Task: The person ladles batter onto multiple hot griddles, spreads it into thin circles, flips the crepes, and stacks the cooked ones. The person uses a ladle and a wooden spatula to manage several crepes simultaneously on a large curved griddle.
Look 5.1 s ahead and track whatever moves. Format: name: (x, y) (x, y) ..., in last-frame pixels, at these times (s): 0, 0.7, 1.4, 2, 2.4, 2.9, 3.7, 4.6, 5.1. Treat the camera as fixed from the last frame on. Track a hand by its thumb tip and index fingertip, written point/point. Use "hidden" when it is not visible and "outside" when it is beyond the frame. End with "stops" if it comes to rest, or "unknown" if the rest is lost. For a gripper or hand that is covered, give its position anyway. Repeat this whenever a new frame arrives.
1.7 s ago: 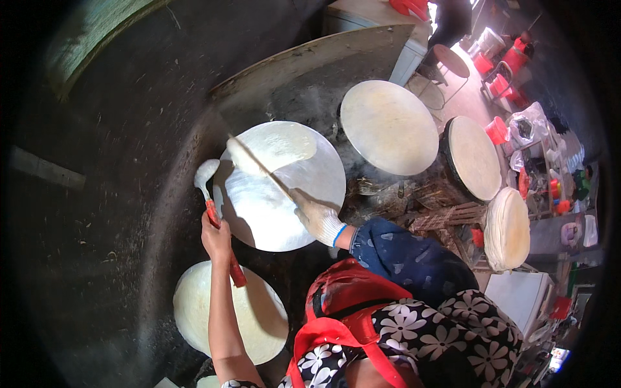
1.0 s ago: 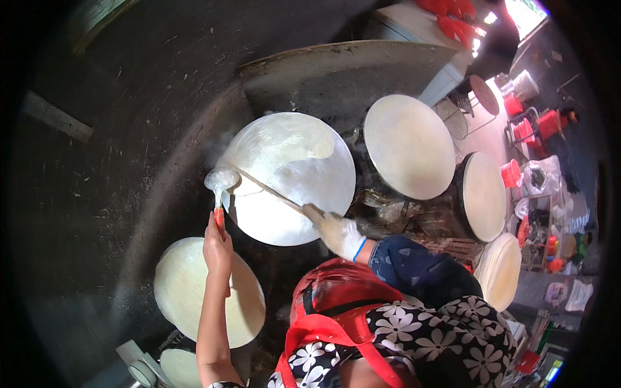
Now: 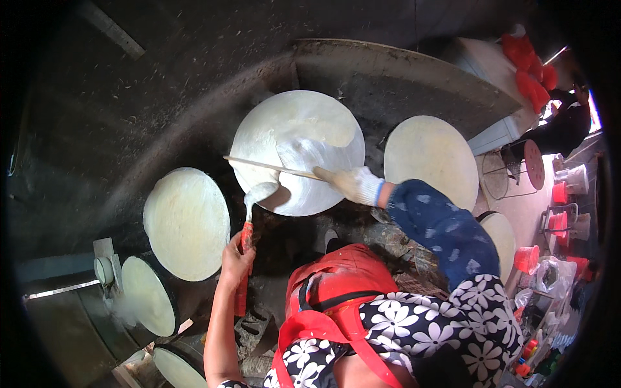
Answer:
metal ladle with red handle: (246, 238) (176, 219) (184, 262) (204, 259) (221, 250) (238, 242) (251, 232) (250, 223) (239, 188)
long wooden spatula: (278, 169) (239, 160) (272, 205) (300, 196) (330, 187) (338, 178) (323, 142) (317, 170) (282, 167)
left hand: (254, 248)/(249, 230) (189, 229)/(186, 209) (191, 270)/(195, 256) (207, 266)/(216, 254) (223, 251)/(234, 242) (240, 243)/(251, 236) (252, 234)/(264, 229) (254, 220)/(263, 220) (245, 178)/(247, 182)
right hand: (336, 183)/(320, 169) (243, 203)/(254, 184) (265, 250)/(281, 233) (304, 251)/(314, 230) (343, 243)/(353, 223) (366, 230)/(370, 208) (321, 199)/(332, 172) (309, 230)/(324, 212) (307, 221)/(310, 199)

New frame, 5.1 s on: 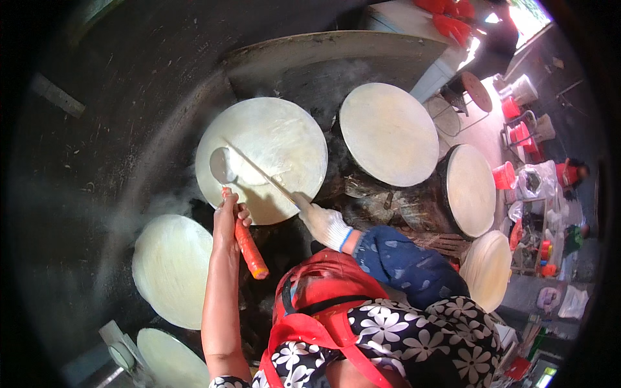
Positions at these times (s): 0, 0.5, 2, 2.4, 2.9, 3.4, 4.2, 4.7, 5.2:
metal ladle with red handle: (231, 204) (255, 237) (238, 373) outside outside outside outside outside outside
long wooden spatula: (262, 173) (266, 193) (167, 215) (130, 224) (149, 211) (121, 260) (159, 193) (164, 225) (135, 230)
thin round crepe: (178, 271) (178, 271) (178, 271) (178, 271) (191, 254) (174, 291) (182, 253) (184, 273) (180, 284)
left hand: (234, 191)/(236, 196) (253, 230)/(260, 226) (233, 374)/(236, 359) outside/(238, 380) outside/(239, 378) outside/(239, 382) outside/(238, 384) outside/(235, 384) unknown
right hand: (303, 213)/(298, 192) (303, 232)/(296, 209) (230, 223)/(219, 210) (171, 204)/(156, 188) (179, 201)/(162, 186) (161, 244)/(139, 235) (203, 203)/(193, 186) (207, 244)/(193, 217) (188, 266)/(167, 235)

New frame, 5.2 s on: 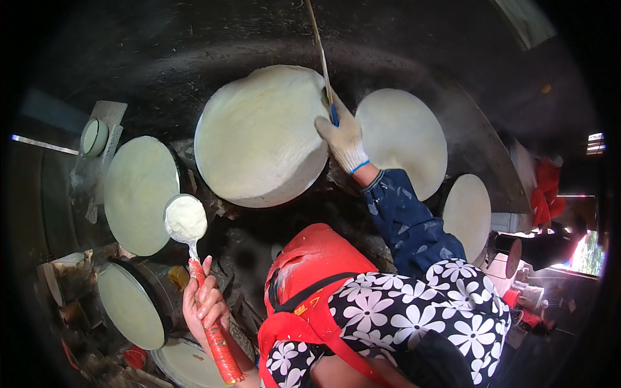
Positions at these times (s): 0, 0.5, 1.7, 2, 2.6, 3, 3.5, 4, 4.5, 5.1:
metal ladle with red handle: (198, 267) (195, 263) (234, 257) (267, 290) (292, 282) (285, 281) (267, 258) (297, 216) (323, 201) (346, 232)
long wooden spatula: (322, 58) (314, 82) (499, 310) (457, 189) (438, 117) (378, 122) (420, 64) (505, 106) (505, 272) (504, 232)
thin round crepe: (263, 132) (279, 143) (486, 225) (486, 225) (486, 225) (486, 225) (486, 225) (486, 225) hidden hidden
thin round crepe: (489, 293) (489, 293) (489, 293) (489, 293) (489, 293) (480, 131) (502, 116) (444, 121) (454, 220) (432, 214)
right hand: (320, 119)/(328, 90) (339, 154)/(349, 126) (493, 356)/(523, 349) (469, 245)/(491, 229) (447, 181)/(455, 167) (421, 164)/(424, 141) (461, 126)/(476, 105) (495, 140)/(499, 126) (480, 265)/(476, 269) (479, 261)/(487, 260)

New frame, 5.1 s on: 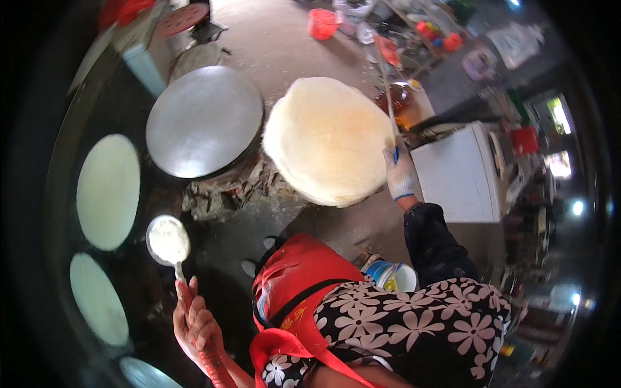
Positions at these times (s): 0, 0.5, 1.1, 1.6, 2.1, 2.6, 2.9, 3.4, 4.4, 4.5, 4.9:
metal ladle with red handle: (184, 293) (199, 310) (246, 277) (287, 223) (298, 245) (300, 256) (319, 261) (330, 269) (181, 292) (174, 295) (163, 298)
long wooden spatula: (388, 102) (284, 86) (213, 285) (267, 244) (279, 256) (280, 258) (292, 270) (298, 292) (157, 283) (154, 275) (169, 246)
left hand: (177, 304)/(192, 277) (197, 317)/(199, 295) (248, 276)/(241, 274) (289, 228)/(287, 226) (303, 252)/(297, 248) (305, 257)/(299, 265) (328, 264)/(319, 275) (338, 274)/(326, 285) (184, 298)/(172, 287) (177, 300)/(167, 289) (161, 301)/(158, 290)
right hand: (386, 150)/(398, 139) (309, 125)/(314, 109) (222, 244)/(213, 253) (253, 230)/(255, 233) (263, 241)/(266, 246) (259, 246)/(265, 248) (260, 253)/(274, 256) (268, 274)/(278, 288) (149, 245)/(147, 258) (147, 238)/(145, 249) (165, 214)/(163, 224)

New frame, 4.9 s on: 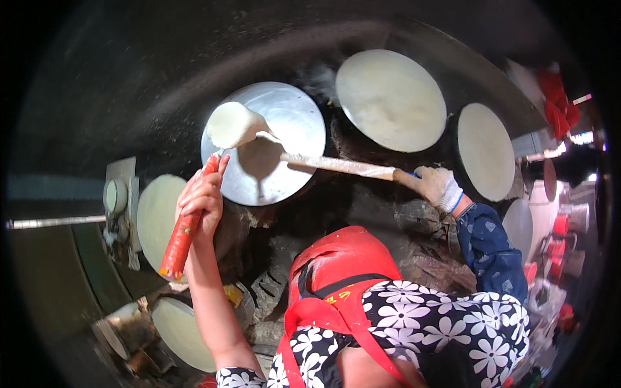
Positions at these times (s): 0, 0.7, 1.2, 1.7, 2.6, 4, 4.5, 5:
metal ladle with red handle: (208, 177) (246, 115) (237, 119) (235, 129) (193, 151) (262, 245) (277, 249) (195, 285)
long wooden spatula: (344, 167) (317, 120) (305, 116) (313, 107) (256, 111) (251, 113) (290, 144) (255, 193)
left hand: (198, 171)/(230, 155) (251, 106)/(251, 113) (241, 126)/(234, 113) (240, 137)/(233, 121) (203, 159)/(195, 145) (274, 255)/(259, 238) (290, 260)/(276, 240) (212, 283)/(205, 266)
right hand: (418, 183)/(397, 170) (332, 181)/(341, 158) (318, 180)/(327, 155) (319, 172)/(330, 150) (300, 165)/(299, 138) (327, 129)/(308, 110) (368, 162)/(349, 140) (293, 234)/(293, 210)

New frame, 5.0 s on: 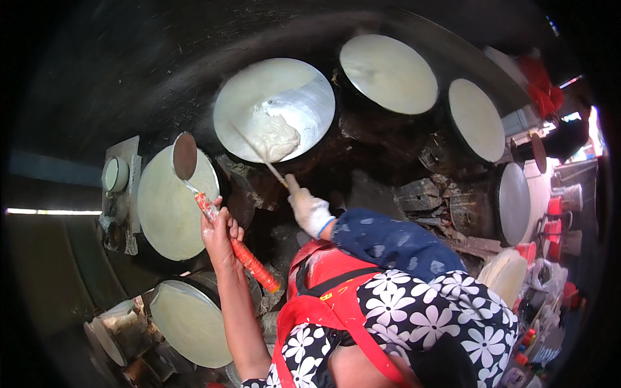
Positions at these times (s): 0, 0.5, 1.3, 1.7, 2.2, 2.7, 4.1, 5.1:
metal ladle with red handle: (209, 210) (237, 230) (257, 193) (271, 179) (282, 173) (278, 171) (258, 166) (453, 121)
long wooden spatula: (264, 160) (278, 165) (335, 122) (334, 113) (316, 79) (328, 95) (275, 133) (454, 145)
left hand: (226, 204)/(220, 194) (246, 231)/(248, 220) (269, 193)/(267, 187) (282, 178)/(279, 174) (291, 172)/(291, 167) (282, 167)/(289, 166) (250, 154)/(264, 155) (453, 108)/(470, 130)
right hand: (294, 197)/(294, 176) (315, 197)/(315, 175) (376, 163)/(372, 144) (377, 146)/(370, 128) (335, 127)/(337, 112) (339, 132)/(341, 116) (306, 178)/(304, 157) (439, 201)/(453, 188)

